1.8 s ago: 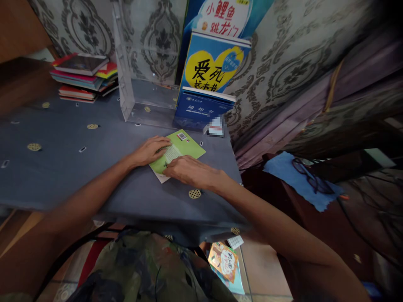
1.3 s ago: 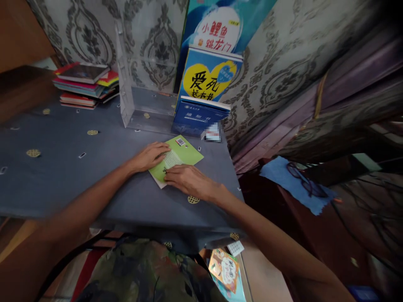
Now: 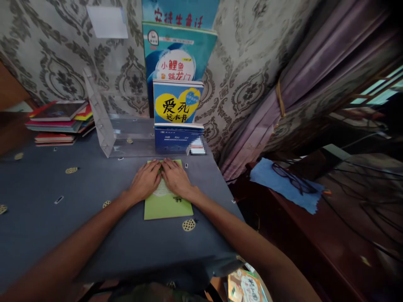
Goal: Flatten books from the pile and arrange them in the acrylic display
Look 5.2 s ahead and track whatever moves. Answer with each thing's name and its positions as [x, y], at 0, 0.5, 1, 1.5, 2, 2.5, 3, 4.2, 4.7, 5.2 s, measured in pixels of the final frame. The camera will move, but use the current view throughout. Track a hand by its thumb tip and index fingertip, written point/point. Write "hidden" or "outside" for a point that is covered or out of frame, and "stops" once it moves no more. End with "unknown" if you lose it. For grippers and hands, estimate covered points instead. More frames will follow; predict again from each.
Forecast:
green-backed paperback with girl on cover: [166, 187] [167, 188] [166, 187] [165, 185] [166, 184] [165, 184] [165, 188] [171, 225] [171, 203] [175, 170]
left hand: [159, 173]/[163, 165] [159, 174]/[162, 166] [158, 174]/[162, 166] [164, 179]/[173, 172] [179, 218]/[191, 212] [178, 219]/[190, 215] [175, 213]/[183, 209] [145, 257]/[172, 242] [163, 217]/[166, 198] [163, 165]/[162, 169]
right hand: [162, 172]/[160, 162] [175, 169]/[173, 160] [178, 171]/[175, 163] [179, 171]/[175, 164] [180, 170]/[175, 164] [180, 179]/[174, 172] [184, 213]/[177, 200] [200, 259]/[183, 255] [199, 211]/[192, 213] [190, 174]/[183, 171]

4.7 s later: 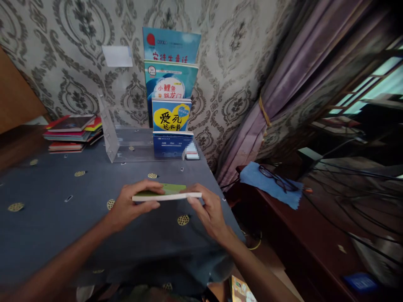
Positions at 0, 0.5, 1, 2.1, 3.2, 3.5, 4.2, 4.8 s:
green-backed paperback with girl on cover: [166, 191] [170, 169] [170, 173] [174, 177] [157, 190] [155, 190] [153, 184] [155, 187]
left hand: [160, 201]/[162, 189] [160, 164]/[160, 170] [163, 174]/[164, 174] [164, 180]/[165, 177] [156, 175]/[154, 173] [156, 179]/[155, 177] [175, 189]/[172, 186] [176, 188]/[172, 187]
right hand: [187, 195]/[183, 200] [183, 172]/[178, 171] [181, 180]/[177, 179] [182, 182]/[184, 191] [184, 177]/[182, 178] [185, 182]/[181, 181] [189, 178]/[185, 172] [190, 177]/[184, 172]

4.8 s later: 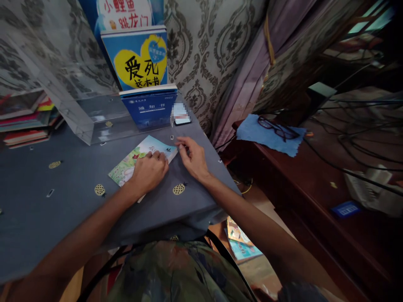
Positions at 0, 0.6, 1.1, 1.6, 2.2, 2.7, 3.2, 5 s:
green-backed paperback with girl on cover: [143, 164] [144, 164] [142, 163] [143, 163] [145, 163] [144, 164] [148, 157] [146, 100]
left hand: [166, 160]/[163, 160] [142, 159]/[141, 158] [154, 192]/[155, 173] [151, 185]/[155, 175] [141, 169]/[141, 157] [130, 155]/[127, 149] [134, 148]/[133, 141] [121, 98]/[123, 92]
right hand: [180, 146]/[173, 140] [169, 151]/[163, 147] [161, 149]/[156, 144] [157, 156]/[154, 150] [158, 157]/[158, 151] [160, 155]/[160, 152] [160, 148]/[163, 143] [164, 96]/[161, 97]

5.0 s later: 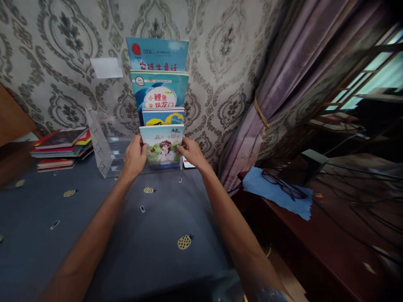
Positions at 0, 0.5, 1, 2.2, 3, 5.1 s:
left hand: [145, 145]/[147, 141] [149, 150]/[148, 149] [148, 151]/[149, 150] [147, 150]/[149, 144] [147, 150]/[149, 148] [149, 153]/[147, 145]

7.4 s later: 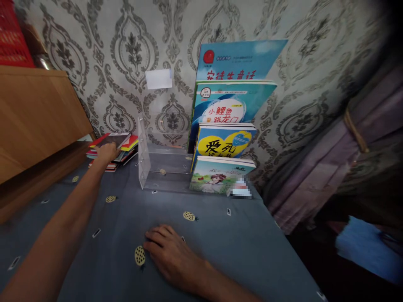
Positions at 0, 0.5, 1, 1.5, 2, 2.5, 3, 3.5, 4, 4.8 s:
dark brown book: [112, 141] [113, 145] [112, 147] [108, 170] [115, 235] [187, 260] [201, 271] [198, 266] [195, 257] [198, 255]
left hand: [119, 149]/[114, 149] [120, 155]/[115, 153] [112, 162]/[116, 153] [104, 189]/[113, 177] [102, 274]/[125, 248] outside/[205, 284] [199, 243]/[196, 229] [190, 235]/[194, 226] [190, 231]/[194, 222] [204, 298]/outside
right hand: [149, 253]/[142, 249] [150, 255]/[142, 251] [150, 255]/[142, 252] [149, 257]/[141, 253] [158, 242]/[149, 231] [206, 230]/[196, 219] [195, 237]/[184, 219] [204, 227]/[196, 213] [207, 224]/[198, 210] [207, 222]/[198, 212]

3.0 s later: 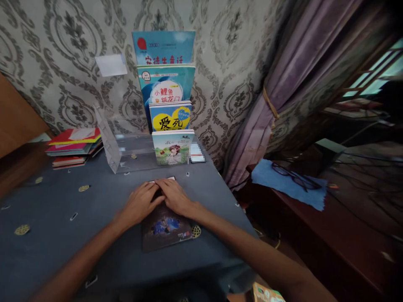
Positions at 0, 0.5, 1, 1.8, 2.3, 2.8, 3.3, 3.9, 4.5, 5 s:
dark brown book: [166, 212] [165, 211] [163, 207] [163, 204] [163, 205] [162, 206] [161, 200] stops
left hand: [164, 197]/[163, 190] [158, 194]/[162, 189] [158, 192]/[162, 186] [169, 227]/[185, 224] [168, 226]/[181, 228] [152, 190]/[154, 183] [152, 185]/[154, 179] [147, 182]/[153, 177] [142, 183]/[150, 174] [141, 184]/[150, 175]
right hand: [162, 195]/[153, 185] [169, 187]/[164, 179] [172, 185]/[165, 177] [172, 184]/[166, 179] [179, 208]/[171, 200] [179, 236]/[173, 217] [176, 229]/[171, 210] [168, 181]/[165, 176] stops

